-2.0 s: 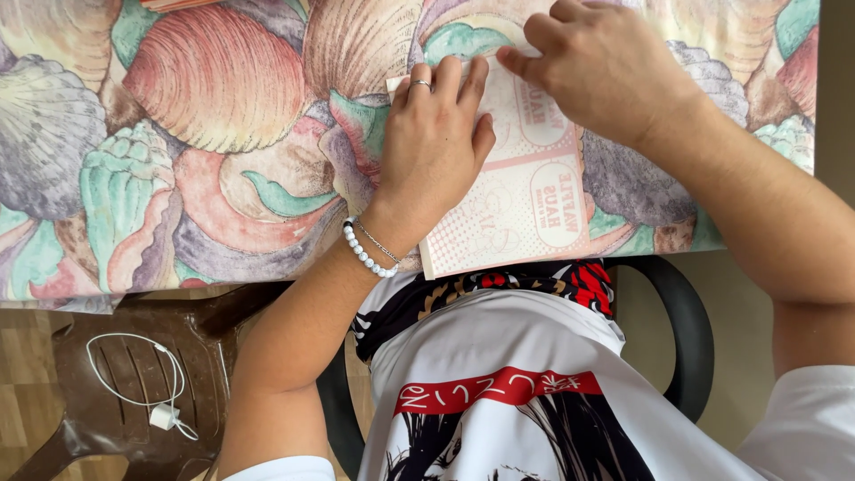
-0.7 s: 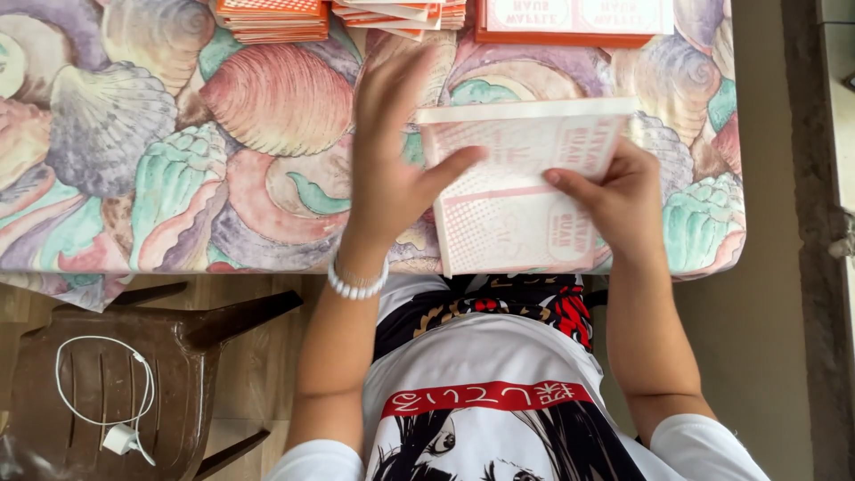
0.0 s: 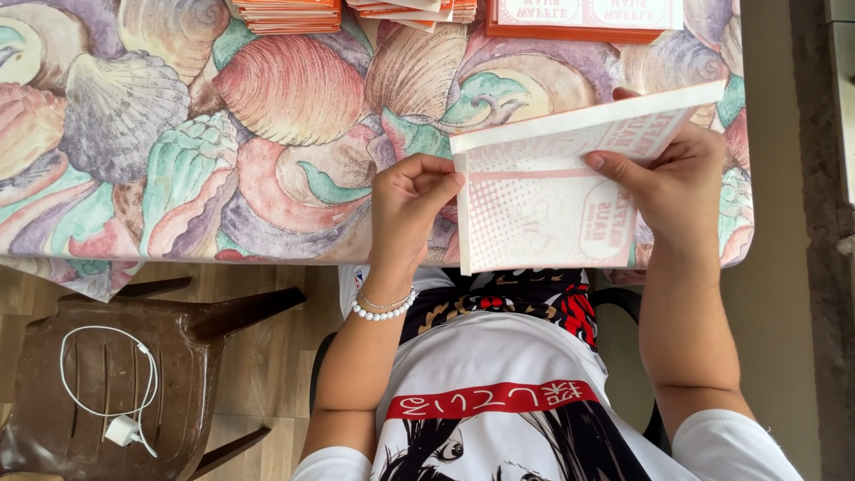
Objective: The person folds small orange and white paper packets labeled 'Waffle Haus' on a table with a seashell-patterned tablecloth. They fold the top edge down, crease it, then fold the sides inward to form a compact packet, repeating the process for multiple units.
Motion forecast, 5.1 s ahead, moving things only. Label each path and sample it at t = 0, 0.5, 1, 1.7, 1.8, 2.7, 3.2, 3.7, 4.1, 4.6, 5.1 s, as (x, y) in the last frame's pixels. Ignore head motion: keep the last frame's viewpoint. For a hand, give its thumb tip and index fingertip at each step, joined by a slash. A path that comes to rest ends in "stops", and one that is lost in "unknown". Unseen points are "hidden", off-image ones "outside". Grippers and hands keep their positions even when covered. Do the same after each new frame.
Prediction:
orange and white Waffle Haus paper packet: (561, 180) (534, 145) (541, 144) (523, 148) (523, 149) (527, 153) stops
left hand: (463, 177)/(460, 172) (444, 143)/(460, 133) (482, 201)/(476, 191) (457, 199)/(464, 194) (435, 169)/(450, 162) (448, 124)/(450, 127) (459, 141)/(443, 139) (451, 135)/(455, 114) (471, 209)/(474, 173) (474, 214)/(468, 176) (468, 217)/(465, 183)
right hand: (588, 156)/(610, 128) (565, 110)/(553, 107) (568, 114)/(559, 107) (491, 202)/(485, 203) (491, 203)/(484, 204) (490, 210)/(484, 205) (489, 211)/(478, 204) (488, 213)/(478, 207) (511, 206)/(483, 205) (526, 196)/(513, 193) (506, 187)/(491, 162)

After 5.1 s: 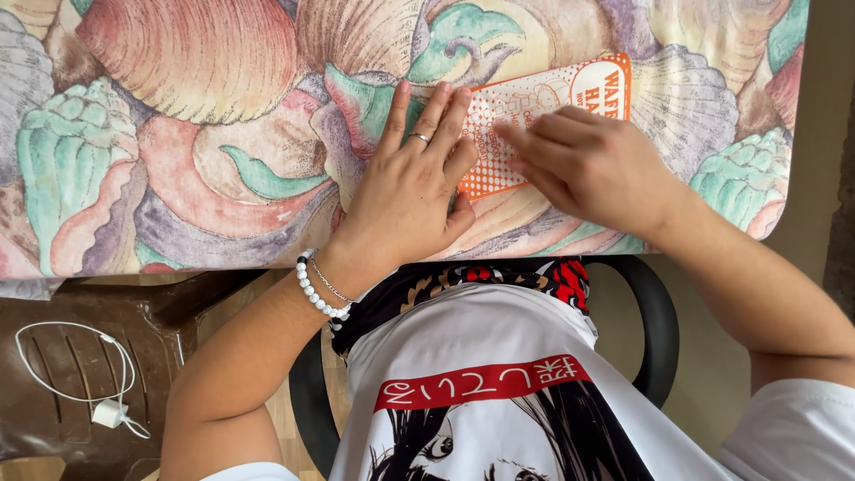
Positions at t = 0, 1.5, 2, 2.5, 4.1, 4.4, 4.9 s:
orange and white Waffle Haus paper packet: (541, 120) (541, 114) (538, 113) (534, 115) hidden outside outside
left hand: (468, 197)/(463, 153) (472, 179)/(472, 123) (479, 190)/(473, 124) (473, 190)/(465, 133) (442, 130)/(435, 99) (443, 142)/(440, 111) (491, 38)/(496, 26)
right hand: (517, 163)/(498, 129) (571, 174)/(555, 162) (558, 172)/(552, 163) (518, 126)/(515, 70) unknown

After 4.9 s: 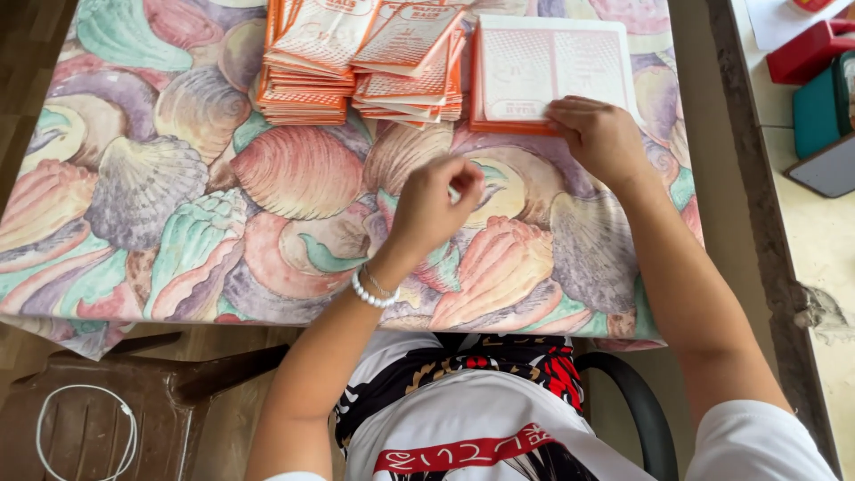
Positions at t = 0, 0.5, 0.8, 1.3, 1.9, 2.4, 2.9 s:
orange and white Waffle Haus paper sheet: (554, 72) (594, 65) (599, 90) (613, 76) (629, 79) (620, 89) (632, 88)
left hand: (480, 186)/(483, 180) (513, 147)/(519, 109) (511, 117)/(510, 123) (523, 119)/(526, 108) (525, 112)/(518, 128) (525, 122)/(518, 112) (544, 153)/(542, 140)
right hand: (551, 123)/(546, 116) (580, 85)/(590, 79) (566, 118)/(553, 112) (564, 110)/(561, 110) (563, 105)/(572, 115) (555, 130)/(553, 128) (553, 125)/(553, 125)

